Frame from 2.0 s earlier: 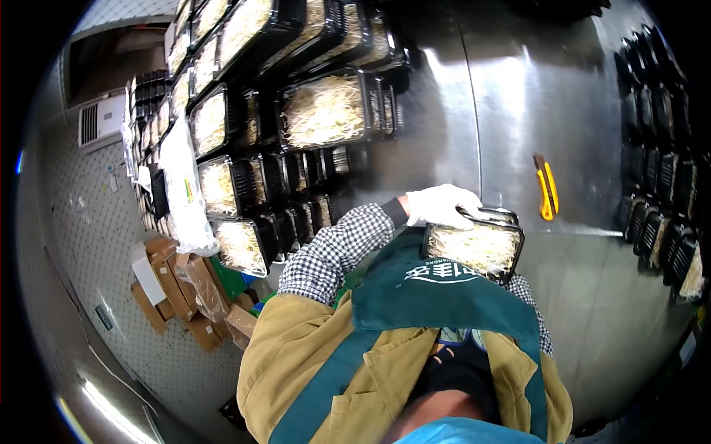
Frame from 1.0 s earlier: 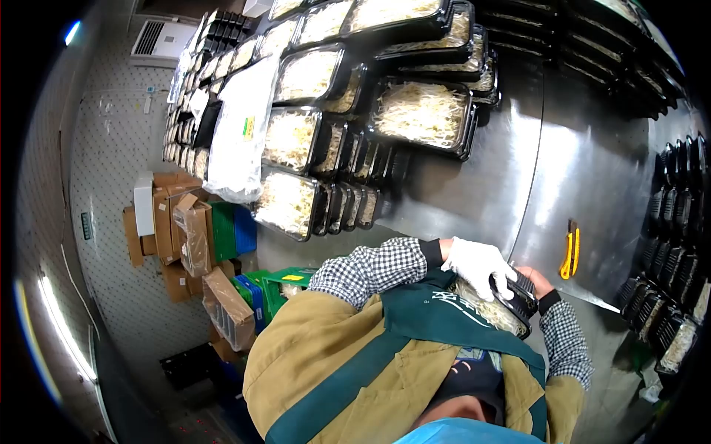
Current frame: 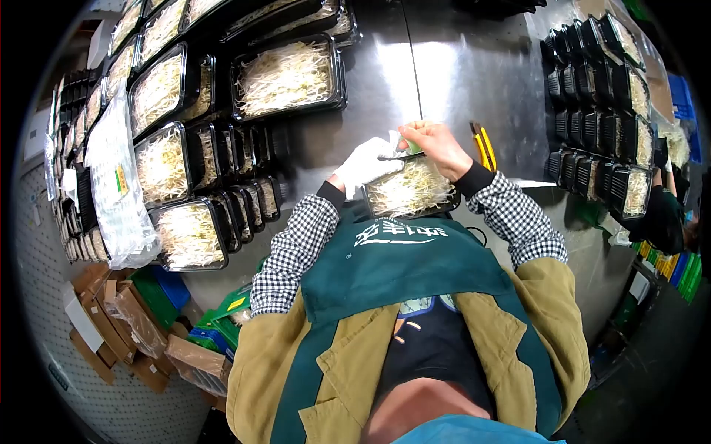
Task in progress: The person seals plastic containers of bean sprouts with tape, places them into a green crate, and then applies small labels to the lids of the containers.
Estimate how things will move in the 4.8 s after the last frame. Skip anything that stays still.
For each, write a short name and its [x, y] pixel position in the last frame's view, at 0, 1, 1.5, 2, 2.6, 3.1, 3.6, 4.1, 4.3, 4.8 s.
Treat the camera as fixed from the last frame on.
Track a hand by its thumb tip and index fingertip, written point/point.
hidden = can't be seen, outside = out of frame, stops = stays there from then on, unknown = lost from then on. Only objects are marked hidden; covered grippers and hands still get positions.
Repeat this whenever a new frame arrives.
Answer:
yellow utility knife: [483, 147] [483, 147] [483, 147] [481, 147] [466, 156] [480, 179] [490, 199] [310, 346] [267, 351] [316, 275]
small green tape roll: [409, 145] [410, 204] [406, 208] [414, 214] [414, 214] [413, 216] [369, 237] [313, 350] [313, 378] [325, 380]
stacked pair of black sprout trays: [409, 186] [408, 179] [406, 178] [406, 178] [406, 178] [406, 178] [409, 182] [285, 351] [263, 377] [277, 359]
left hand: [399, 165]/[395, 160] [412, 166]/[410, 142] [406, 192]/[405, 184] [414, 196]/[420, 183] [410, 192]/[414, 181] [408, 198]/[415, 192] [361, 229]/[370, 217] [306, 349]/[306, 340] [305, 380]/[303, 371] [318, 381]/[317, 374]
right hand: [400, 129]/[401, 143] [407, 197]/[409, 203] [417, 216]/[411, 215] [472, 132]/[480, 125] [412, 184]/[414, 178] [410, 178]/[410, 173] [448, 172]/[454, 162] [278, 333]/[278, 326] [253, 356]/[247, 350] [274, 331]/[261, 325]

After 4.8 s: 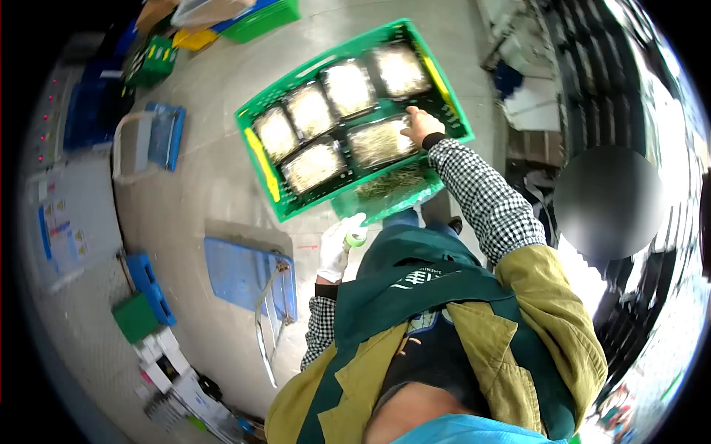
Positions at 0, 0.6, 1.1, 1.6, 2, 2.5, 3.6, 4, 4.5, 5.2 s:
yellow utility knife: [550, 268] [564, 302] [588, 288] [553, 341] [541, 341] stops
small green tape roll: [355, 238] [581, 288] [624, 275] [605, 303] [587, 326] [580, 309] [589, 320] [591, 299] [581, 277] [583, 270]
stacked pair of black sprout trays: [380, 142] [556, 246] hidden hidden hidden hidden hidden hidden hidden hidden
black tray of bean sprouts: [630, 262] [630, 262] [630, 261] [598, 310] [591, 331] [578, 327] [588, 323] [584, 320] [573, 293] [580, 287]
left hand: [350, 224]/[360, 218] [590, 286]/[594, 282] [628, 280]/[627, 276] [591, 325]/[591, 325] [590, 325]/[590, 324] [585, 308]/[583, 304] [595, 316]/[593, 316] [593, 297]/[593, 300] [585, 274]/[581, 276] [587, 268]/[584, 273]
right hand: [403, 132]/[410, 111] [590, 296]/[586, 294] [616, 281]/[608, 278] [582, 325]/[578, 324] [562, 337]/[561, 338] [564, 344]/[567, 347] [582, 319]/[595, 316] [576, 335]/[575, 331] [570, 330]/[573, 329] [602, 317]/[606, 320]

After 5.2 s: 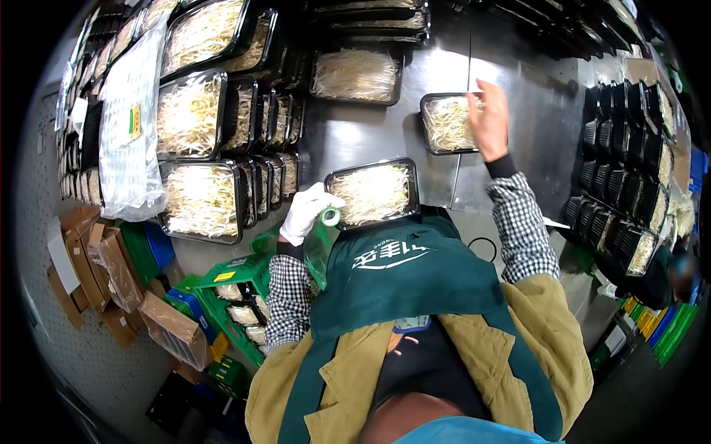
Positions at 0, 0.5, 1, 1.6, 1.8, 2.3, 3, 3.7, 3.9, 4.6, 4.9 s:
small green tape roll: [330, 215] [323, 234] [314, 236] [325, 153] [331, 176] [349, 223] [396, 218] hidden hidden hidden hidden
black tray of bean sprouts: [372, 194] [363, 208] [363, 208] [358, 124] [362, 143] [399, 194] [402, 197] [398, 190] [395, 187] [391, 193] [395, 193]
black tray of bean sprouts: [455, 123] [466, 123] [466, 123] [466, 123] [466, 123] [466, 122] [462, 99] stops
black tray of bean sprouts: [355, 75] [356, 118] [356, 132] [362, 158] hidden hidden hidden hidden hidden hidden hidden
left hand: [331, 201]/[341, 203] [324, 217]/[333, 218] [313, 216]/[322, 217] [310, 138]/[323, 130] [321, 162]/[334, 154] [344, 205]/[351, 195] [393, 193]/[397, 175] [393, 145]/[393, 131] [395, 152]/[396, 148] [388, 171]/[390, 157] [387, 170]/[391, 157]
right hand: [466, 95]/[479, 80] [397, 108]/[408, 84] [409, 188]/[418, 181] [396, 129]/[407, 118] [398, 149]/[401, 140] [484, 145]/[477, 151] [401, 230]/[405, 222] [395, 202]/[401, 206] [396, 200]/[402, 205] [392, 207]/[398, 208] [397, 249]/[398, 247]

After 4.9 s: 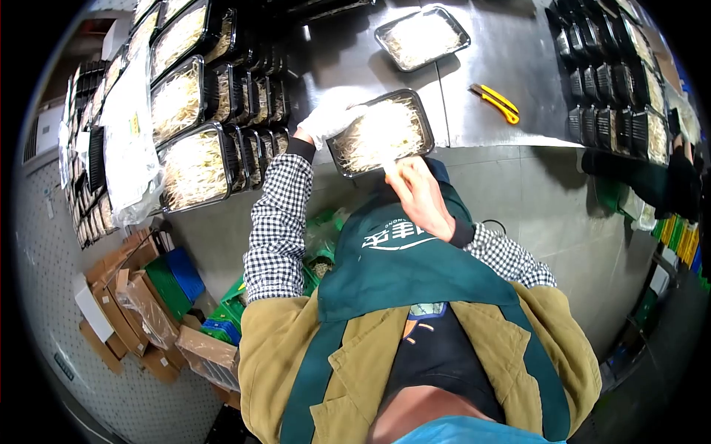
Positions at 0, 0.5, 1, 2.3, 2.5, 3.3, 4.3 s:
small green tape roll: hidden hidden hidden hidden [398, 166] [387, 102] [387, 132]
black tray of bean sprouts: [381, 132] [380, 135] [389, 151] [394, 202] [397, 203] [390, 144] [386, 141]
left hand: [365, 110]/[368, 100] [367, 112]/[370, 104] [372, 129]/[372, 128] [381, 189]/[399, 175] [384, 193]/[403, 176] [377, 128]/[380, 121] [374, 124]/[372, 119]
right hand: [392, 175]/[394, 175] [393, 169]/[392, 163] [390, 179]/[386, 167] [406, 190]/[396, 178] [404, 171]/[389, 172] [373, 95]/[378, 103] [375, 122]/[382, 134]

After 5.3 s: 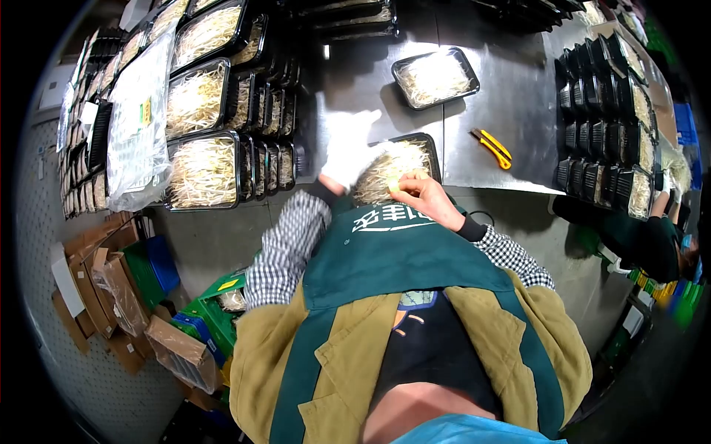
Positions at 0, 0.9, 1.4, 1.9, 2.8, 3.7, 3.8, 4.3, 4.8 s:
yellow utility knife: [491, 149] [487, 142] [436, 119] [434, 150] [341, 278] [239, 324] [244, 320] [260, 307] hidden
small green tape roll: hidden [394, 196] [395, 192] [365, 201] [294, 334] [272, 340] [271, 340] [279, 336] hidden
black tray of bean sprouts: [396, 171] [396, 171] [396, 171] [396, 171] [290, 303] [239, 340] [243, 342] [250, 329] [247, 321]
left hand: [386, 144]/[375, 126] [388, 180]/[392, 177] [392, 178]/[399, 178] [373, 191]/[375, 180] [292, 333]/[289, 322] [265, 305]/[267, 302] [266, 341]/[267, 337] [270, 336]/[272, 330] [246, 338]/[242, 331]
right hand: [396, 196]/[397, 194] [478, 121]/[481, 119] [391, 161]/[393, 158] [381, 146]/[383, 151] [295, 281]/[297, 271] [225, 331]/[220, 325] [232, 333]/[227, 326] [245, 325]/[240, 319] [257, 308]/[244, 298]

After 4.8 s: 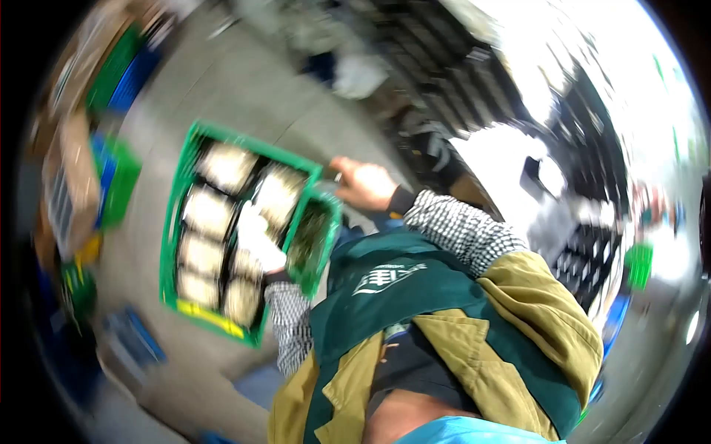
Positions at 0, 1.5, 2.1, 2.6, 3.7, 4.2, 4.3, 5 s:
small green tape roll: hidden [591, 84] [589, 132] [513, 128] [500, 128] [512, 133] [505, 134] [525, 174]
black tray of bean sprouts: [549, 176] [549, 176] [549, 176] [549, 176] [549, 176] [549, 176] [549, 176] [530, 184]
black tray of bean sprouts: hidden [607, 96] [604, 133] [531, 133] [520, 132] [529, 132] stops
black tray of bean sprouts: hidden hidden [588, 98] [588, 98] [553, 163] stops
black tray of bean sprouts: hidden hidden hidden hidden [546, 93] [557, 108] [557, 123] [566, 208]
left hand: [251, 217]/[249, 204] [595, 76]/[597, 80] [591, 119]/[591, 126] [515, 117]/[516, 120] [502, 116]/[503, 119] [514, 118]/[513, 122] [506, 120]/[508, 125] [529, 171]/[528, 176]
right hand: [342, 190]/[337, 165] [559, 179]/[565, 177] [602, 152]/[605, 146] [559, 141]/[560, 140] [561, 173]/[565, 171] [582, 128]/[583, 122] [583, 142]/[582, 136] [578, 226]/[578, 221]

